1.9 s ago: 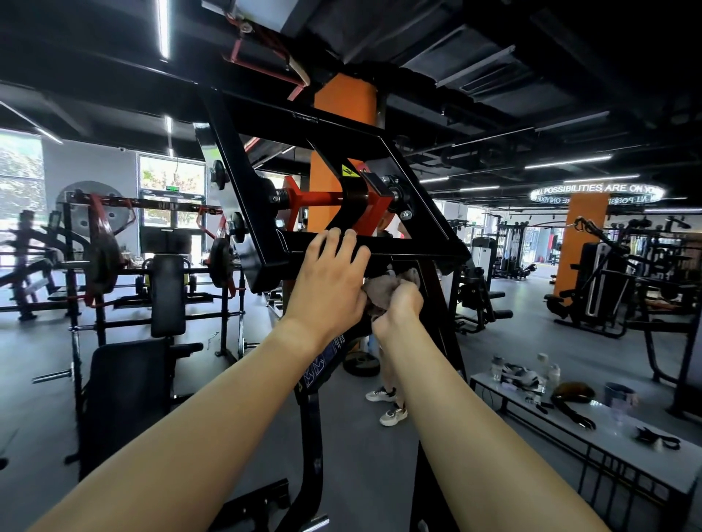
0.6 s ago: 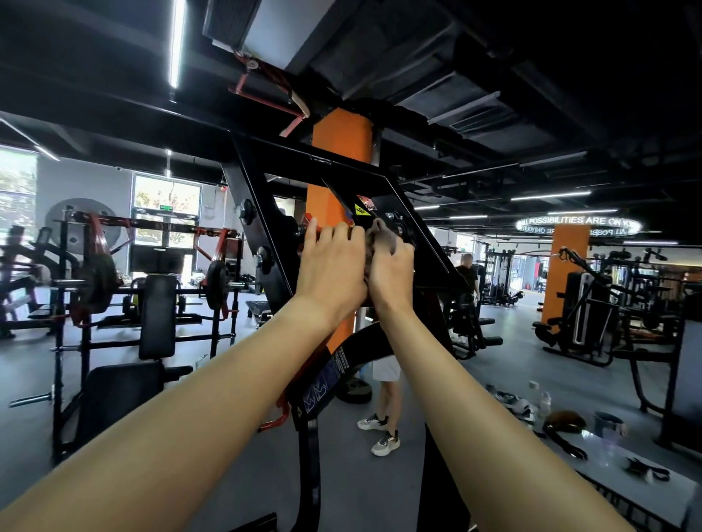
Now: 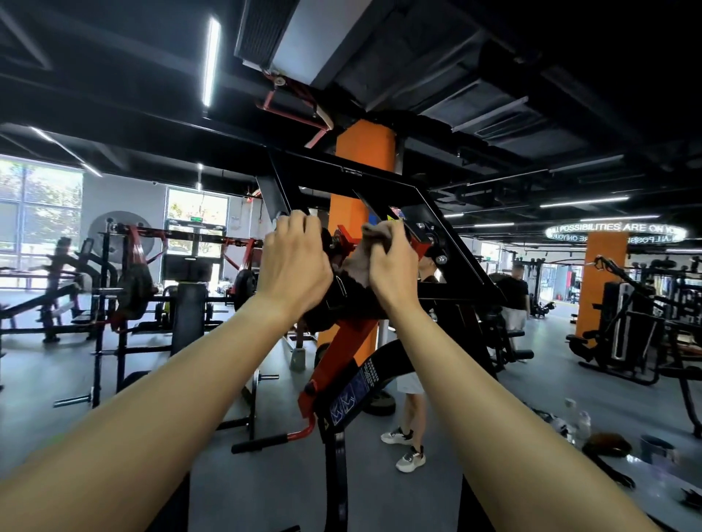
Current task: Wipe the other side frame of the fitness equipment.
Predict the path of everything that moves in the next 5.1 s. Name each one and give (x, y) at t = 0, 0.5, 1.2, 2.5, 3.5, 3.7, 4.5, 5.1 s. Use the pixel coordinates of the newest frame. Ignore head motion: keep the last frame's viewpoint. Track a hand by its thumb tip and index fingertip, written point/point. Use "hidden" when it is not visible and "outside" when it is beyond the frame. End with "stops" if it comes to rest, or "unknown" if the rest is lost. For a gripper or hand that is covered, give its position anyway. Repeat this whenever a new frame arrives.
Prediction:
gray-brown cleaning cloth: (362, 255) (322, 230) (319, 236) (159, 394) (532, 505) (516, 492) outside outside
left hand: (314, 249)/(310, 238) (311, 241)/(305, 231) (315, 243)/(305, 219) (123, 354)/(134, 356) (516, 473)/(506, 465) (474, 453)/(494, 447) outside outside
right hand: (374, 247)/(365, 233) (325, 229)/(314, 230) (334, 251)/(314, 224) (169, 332)/(202, 356) (524, 454)/(526, 449) (523, 439)/(522, 435) outside outside

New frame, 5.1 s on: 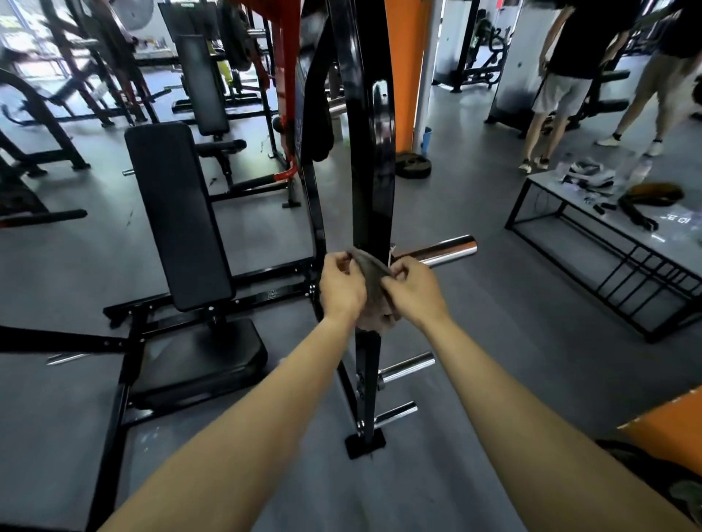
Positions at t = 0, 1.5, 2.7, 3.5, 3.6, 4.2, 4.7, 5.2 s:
gray-brown cleaning cloth: (374, 292) (394, 241) (396, 265) (401, 300) (396, 302) (391, 307) (387, 308) (373, 279)
left hand: (349, 262)/(351, 258) (388, 257)/(370, 224) (386, 259)/(365, 234) (392, 257)/(364, 227) (390, 258)/(367, 228) (388, 258)/(360, 226) (387, 260)/(361, 235) (332, 276)/(340, 264)
right hand: (386, 283)/(389, 281) (395, 238)/(384, 224) (403, 259)/(398, 247) (404, 299)/(404, 286) (400, 295)/(396, 282) (400, 302)/(397, 286) (397, 300)/(399, 287) (359, 305)/(346, 295)

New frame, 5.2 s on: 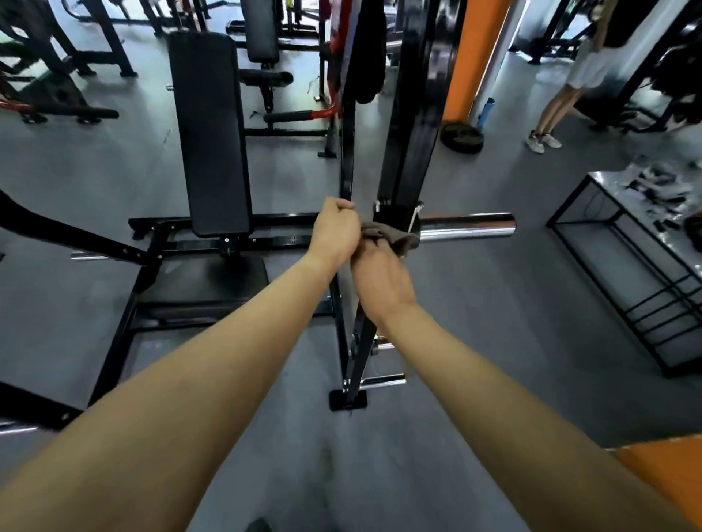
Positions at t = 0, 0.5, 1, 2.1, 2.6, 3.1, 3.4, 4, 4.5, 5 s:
gray-brown cleaning cloth: (389, 236) (369, 245) (372, 236) (63, 151) outside outside outside outside outside hidden
left hand: (346, 223)/(357, 212) (324, 260)/(328, 259) (299, 265)/(310, 257) (57, 88)/(63, 81) outside outside outside unknown
right hand: (368, 261)/(357, 247) (366, 268)/(360, 259) (366, 277)/(357, 253) (59, 63)/(54, 68) outside outside outside outside outside outside

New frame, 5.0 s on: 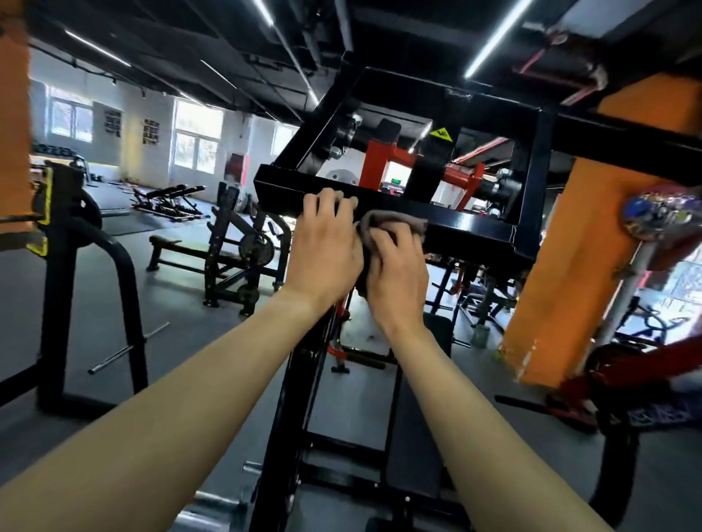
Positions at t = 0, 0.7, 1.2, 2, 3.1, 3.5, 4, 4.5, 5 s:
gray-brown cleaning cloth: (384, 227) (376, 258) (345, 186) (281, 199) (307, 225) (345, 156) (309, 182) (302, 176) (304, 171)
left hand: (349, 225)/(346, 202) (355, 225)/(351, 205) (299, 236)/(298, 213) (254, 234)/(254, 230) (273, 179)/(279, 195) (289, 182)/(290, 164) (285, 195)/(281, 183) (284, 186)/(279, 179) (289, 179)/(280, 175)
right hand: (378, 248)/(371, 239) (386, 250)/(378, 239) (335, 216)/(325, 203) (280, 246)/(279, 221) (329, 189)/(317, 196) (362, 163)/(344, 172) (307, 155)/(311, 169) (307, 154)/(309, 163) (304, 160)/(307, 157)

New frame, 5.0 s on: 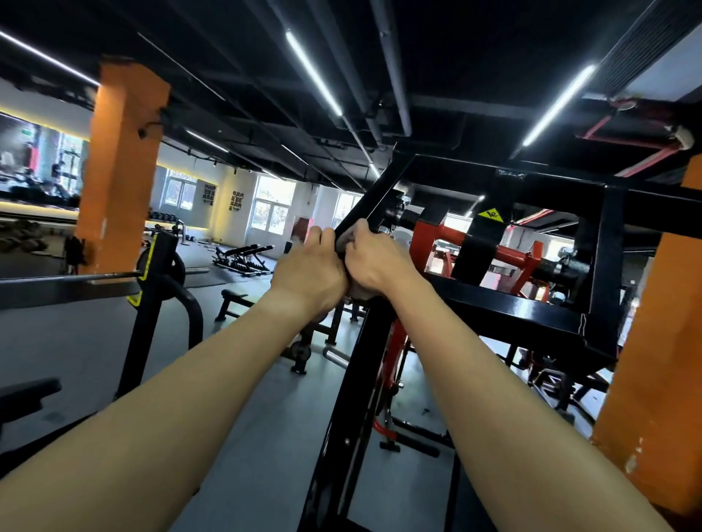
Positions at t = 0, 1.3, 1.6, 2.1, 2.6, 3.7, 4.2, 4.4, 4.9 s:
gray-brown cleaning cloth: (350, 252) (378, 217) (380, 218) (383, 221) (382, 223) (390, 203) (397, 236) (392, 230) (404, 239)
left hand: (336, 259)/(328, 255) (365, 220)/(350, 220) (366, 220)/(351, 220) (365, 222)/(350, 220) (365, 222)/(348, 217) (372, 204)/(361, 207) stops
right hand: (350, 243)/(354, 239) (379, 220)/(382, 234) (380, 225)/(374, 235) (387, 232)/(375, 236) (398, 218)/(386, 212) (394, 199)/(389, 195) (394, 190)/(395, 195) (395, 197)/(389, 197) (400, 194)/(397, 192)

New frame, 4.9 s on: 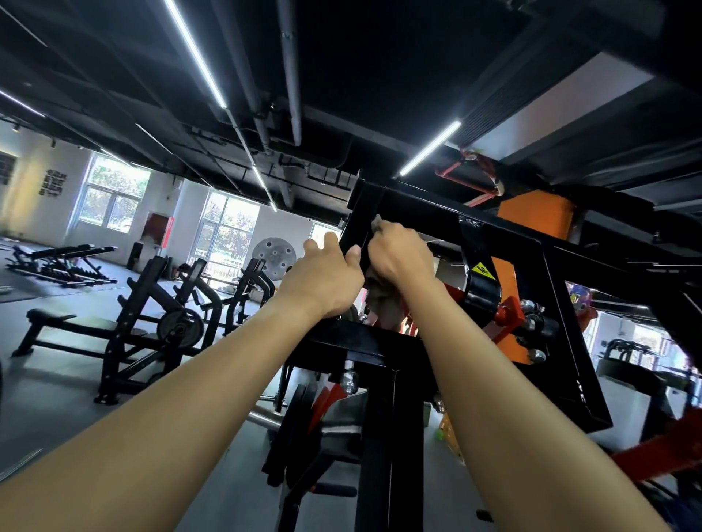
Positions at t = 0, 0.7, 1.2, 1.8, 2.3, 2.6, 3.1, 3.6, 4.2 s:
gray-brown cleaning cloth: (384, 290) (377, 278) (365, 240) (333, 235) (347, 212) (348, 205) (346, 208) (333, 214) (381, 232)
left hand: (353, 246)/(334, 249) (354, 245)/(332, 248) (333, 239)/(327, 247) (288, 247)/(293, 246) (307, 234)/(317, 236) (306, 225)/(315, 234) (300, 233)/(310, 234) (311, 233)/(320, 237) (357, 233)/(341, 233)
right hand: (384, 237)/(372, 231) (385, 245)/(372, 234) (374, 239)/(354, 220) (309, 270)/(327, 279) (343, 247)/(334, 241) (327, 243)/(337, 226) (324, 246)/(332, 244) (333, 231)/(323, 237) (387, 263)/(378, 233)

